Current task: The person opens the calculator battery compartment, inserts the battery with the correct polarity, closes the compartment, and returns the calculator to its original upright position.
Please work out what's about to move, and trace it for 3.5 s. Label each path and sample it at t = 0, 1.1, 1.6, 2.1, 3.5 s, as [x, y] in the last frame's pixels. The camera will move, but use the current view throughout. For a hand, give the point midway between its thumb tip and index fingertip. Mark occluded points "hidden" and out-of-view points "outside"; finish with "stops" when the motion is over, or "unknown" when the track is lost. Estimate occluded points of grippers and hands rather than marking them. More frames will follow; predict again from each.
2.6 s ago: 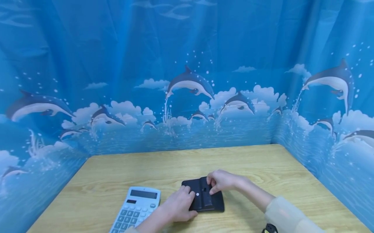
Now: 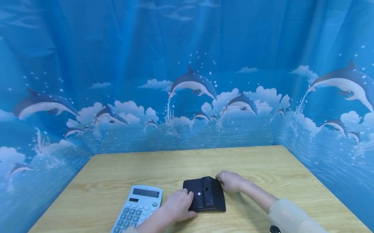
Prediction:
black calculator: [203, 195] [201, 182] [190, 166] [179, 161] [163, 171]
left hand: [193, 208] [189, 185] [176, 169] [163, 161] unknown
right hand: [220, 184] [221, 187] [208, 167] [195, 156] [172, 176]

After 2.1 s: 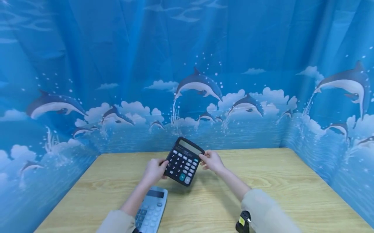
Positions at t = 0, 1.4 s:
black calculator: [184, 162] [168, 171]
right hand: [200, 157] [177, 176]

